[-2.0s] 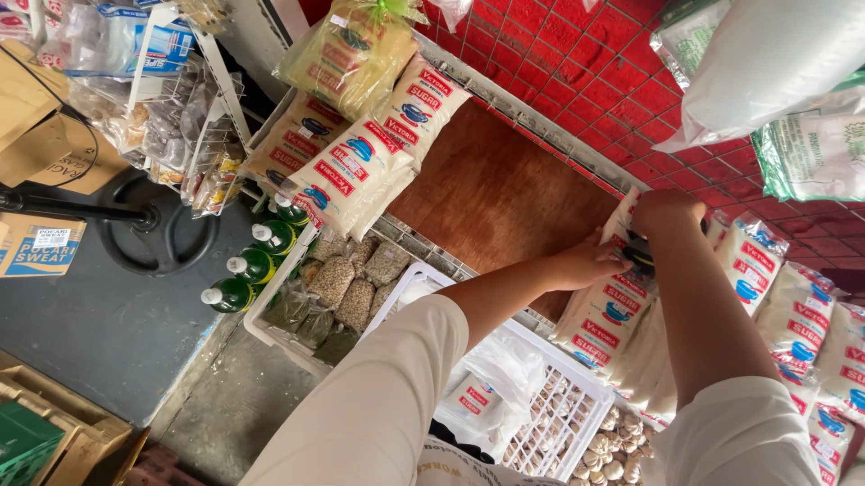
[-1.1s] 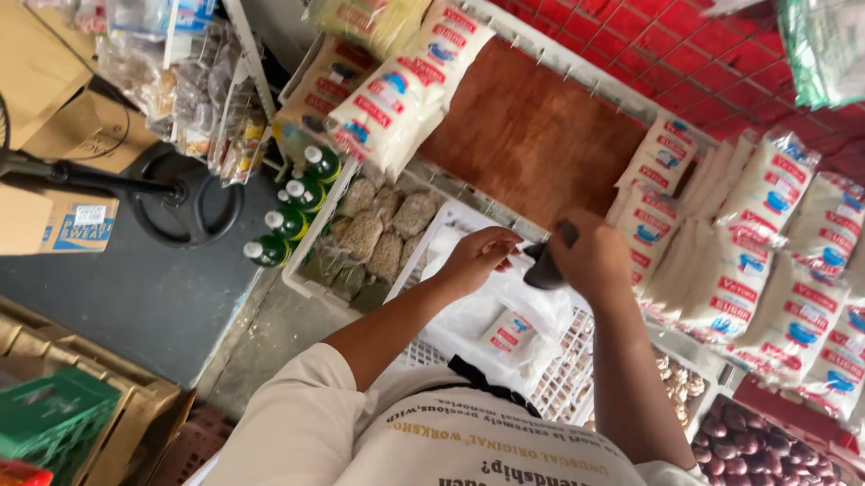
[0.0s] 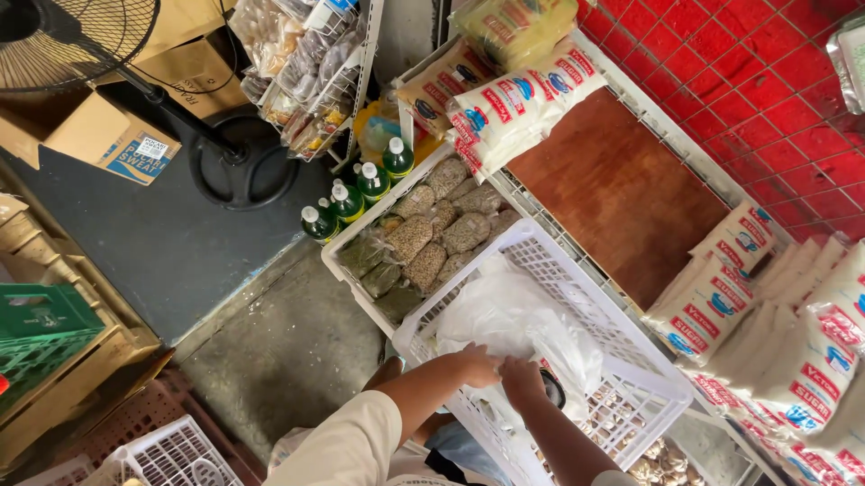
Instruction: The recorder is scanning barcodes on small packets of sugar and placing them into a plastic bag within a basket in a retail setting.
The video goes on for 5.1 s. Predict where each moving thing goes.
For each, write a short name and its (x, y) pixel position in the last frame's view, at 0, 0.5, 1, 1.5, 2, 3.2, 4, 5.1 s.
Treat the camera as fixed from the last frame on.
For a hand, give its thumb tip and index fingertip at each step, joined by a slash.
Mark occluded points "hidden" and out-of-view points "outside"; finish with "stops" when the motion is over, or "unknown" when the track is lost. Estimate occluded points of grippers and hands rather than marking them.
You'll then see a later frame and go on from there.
grey and yellow cleaning cloth: (551, 389) (533, 410) (520, 389) (520, 393) (586, 329) (470, 278) (423, 351) (475, 342)
small Victoria sugar packet: (541, 369) (504, 382) (495, 353) (490, 347) (482, 349) (449, 331) (420, 286) (418, 293)
left hand: (502, 380)/(501, 366) (487, 389)/(489, 372) (488, 352)/(475, 347) (504, 327)/(514, 334) (489, 306)/(521, 326) (450, 257)/(499, 272) (428, 264)/(460, 267) (428, 261)/(458, 261)
right hand: (513, 384)/(509, 373) (518, 386)/(514, 372) (504, 357)/(502, 349) (519, 343)/(507, 345) (642, 315)/(626, 302) (454, 297)/(461, 256) (429, 390)/(412, 360) (506, 301)/(479, 295)

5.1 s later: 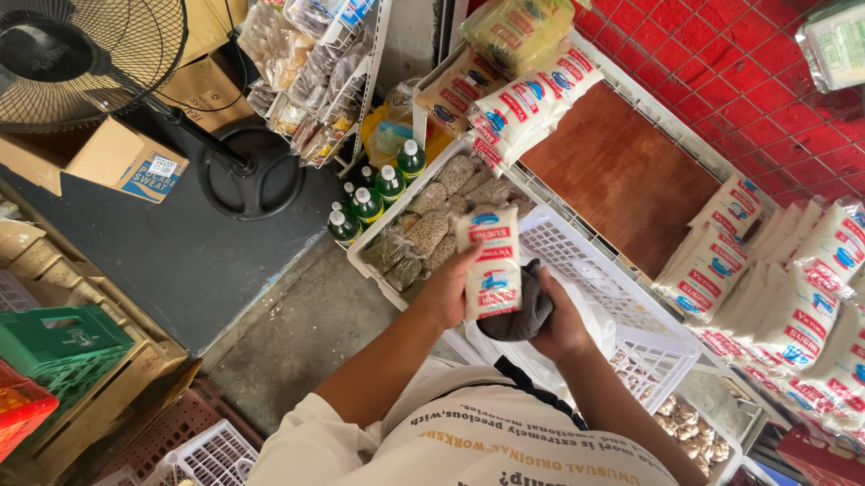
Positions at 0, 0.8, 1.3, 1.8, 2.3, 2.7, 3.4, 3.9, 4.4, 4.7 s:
grey and yellow cleaning cloth: (520, 311) (526, 301) (556, 228) (498, 252) (466, 299) (510, 320) (538, 311) (554, 234) (567, 129) (560, 128)
small Victoria sugar packet: (492, 263) (517, 264) (498, 274) (478, 280) (498, 252) (476, 248) (523, 261) (534, 188) (532, 91) (527, 87)
left hand: (476, 241)/(499, 240) (510, 258)/(514, 229) (474, 250)/(516, 250) (471, 243)/(507, 236) (469, 246)/(492, 247) (450, 225)/(482, 206) (522, 265)/(532, 220) (494, 202)/(497, 192) (509, 101)/(502, 88) (500, 104)/(486, 87)
right hand: (547, 271)/(518, 269) (513, 293)/(517, 282) (549, 239)/(560, 210) (492, 283)/(485, 241) (477, 332)/(457, 304) (503, 290)/(503, 265) (540, 249)/(519, 264) (567, 176)/(547, 174) (572, 72)/(551, 85) (558, 79)/(548, 90)

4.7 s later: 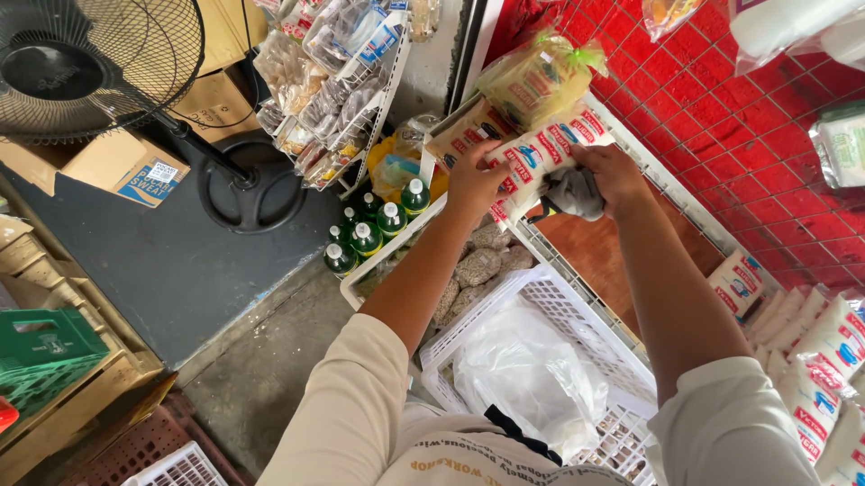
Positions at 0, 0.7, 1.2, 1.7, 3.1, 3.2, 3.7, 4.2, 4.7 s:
grey and yellow cleaning cloth: (573, 193) (564, 204) (567, 259) (525, 432) (567, 434) (561, 434) (555, 443) (567, 440) (554, 435)
left hand: (515, 165)/(502, 145) (518, 165)/(501, 150) (518, 221)/(512, 194) (514, 387)/(519, 382) (473, 413)/(481, 395) (470, 421)/(476, 399) (474, 391)/(477, 365) (475, 399)/(480, 366) (477, 394)/(482, 372)
right hand: (575, 146)/(564, 155) (556, 148)/(569, 128) (596, 220)/(601, 213) (509, 389)/(501, 393) (552, 443)/(547, 422) (549, 436)/(546, 426) (545, 438)/(542, 411) (552, 437)/(543, 420) (546, 422)/(539, 416)

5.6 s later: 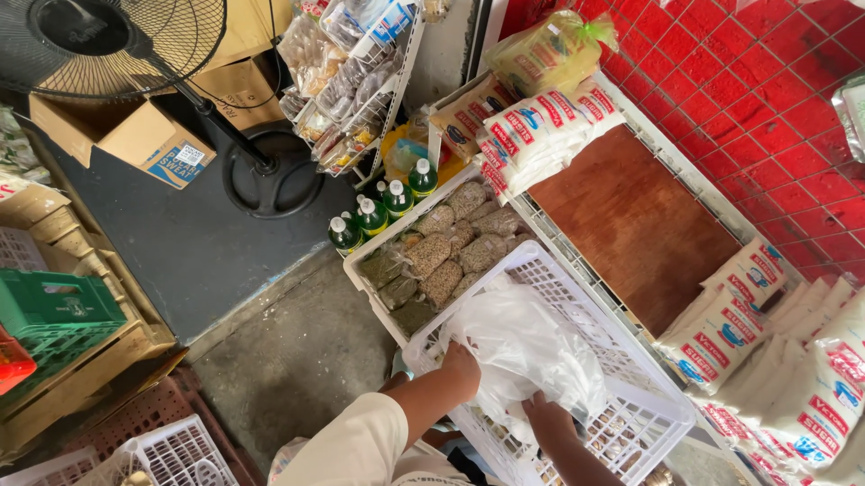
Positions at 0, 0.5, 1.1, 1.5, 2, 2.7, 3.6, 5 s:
grey and yellow cleaning cloth: (557, 435) (554, 430) (533, 429) (530, 421) (513, 410) (542, 438) (535, 436) (584, 356)
small Victoria sugar packet: hidden hidden hidden (515, 363) (512, 374) (509, 390) (512, 363) (508, 313)
white plastic bag: (524, 354) (523, 356) (522, 348) (516, 350) (512, 339) (517, 375) stops
left hand: (464, 388)/(468, 369) (470, 387)/(476, 369) (488, 372)/(501, 371) (461, 381)/(466, 374) (527, 363)/(507, 357) (517, 380)/(513, 368) (482, 302)/(513, 335) (478, 288)/(531, 292)
right hand: (549, 442)/(529, 398) (545, 443)/(532, 407) (529, 397)/(525, 384) (533, 387)/(530, 375) (522, 381)/(520, 367) (525, 412)/(517, 384) (547, 372)/(527, 361) (586, 301)/(588, 286)

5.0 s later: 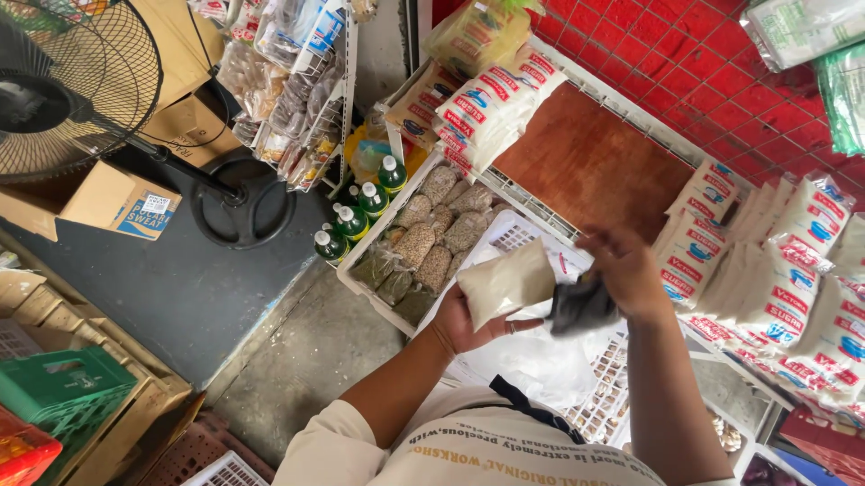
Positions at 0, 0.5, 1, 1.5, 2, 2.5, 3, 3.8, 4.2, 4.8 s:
grey and yellow cleaning cloth: (584, 305) (562, 272) (516, 240) (537, 267) (564, 261) (522, 356) (524, 370) (612, 294) (587, 330) (614, 326)
small Victoria sugar packet: (507, 283) (494, 283) (490, 275) (501, 274) (513, 273) (559, 296) (550, 302) (565, 329) (625, 288) (697, 234)
left hand: (474, 268)/(524, 260) (488, 260)/(522, 255) (478, 252)/(516, 244) (483, 254)/(517, 249) (482, 252)/(532, 251) (554, 314)/(570, 267) (541, 274)/(558, 280) (586, 282)/(600, 303) (627, 272)/(632, 279) (713, 218)/(711, 234)
right hand: (574, 255)/(573, 241) (504, 260)/(505, 244) (504, 263)/(513, 229) (469, 287)/(469, 262) (564, 250)/(573, 242) (571, 277)/(554, 260) (571, 292)/(562, 287) (606, 314)/(627, 293) (602, 351)/(618, 337) (685, 284)/(715, 288)

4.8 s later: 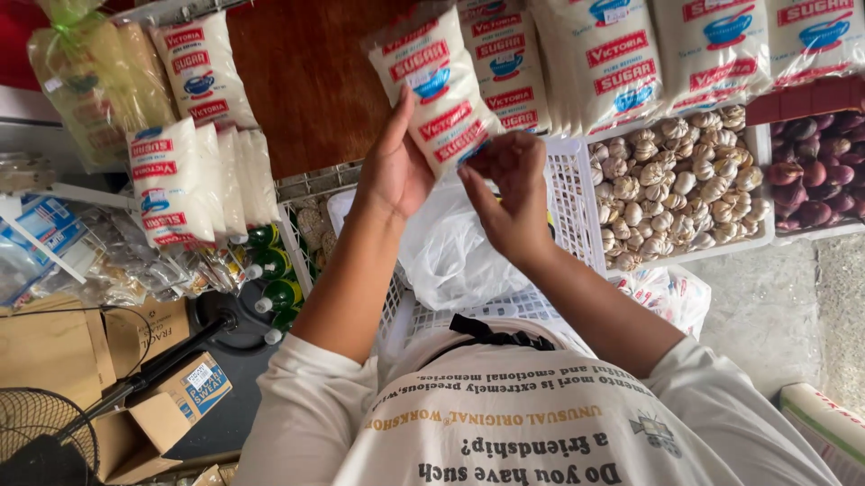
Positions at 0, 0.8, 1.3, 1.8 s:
grey and yellow cleaning cloth: (484, 234) (509, 192) stops
small Victoria sugar packet: (434, 92) outside outside outside
left hand: (400, 91)/(442, 77) outside outside (479, 14)/outside
right hand: (461, 176)/(493, 142) (477, 37)/outside (474, 25)/(502, 2) (463, 109)/(486, 50)

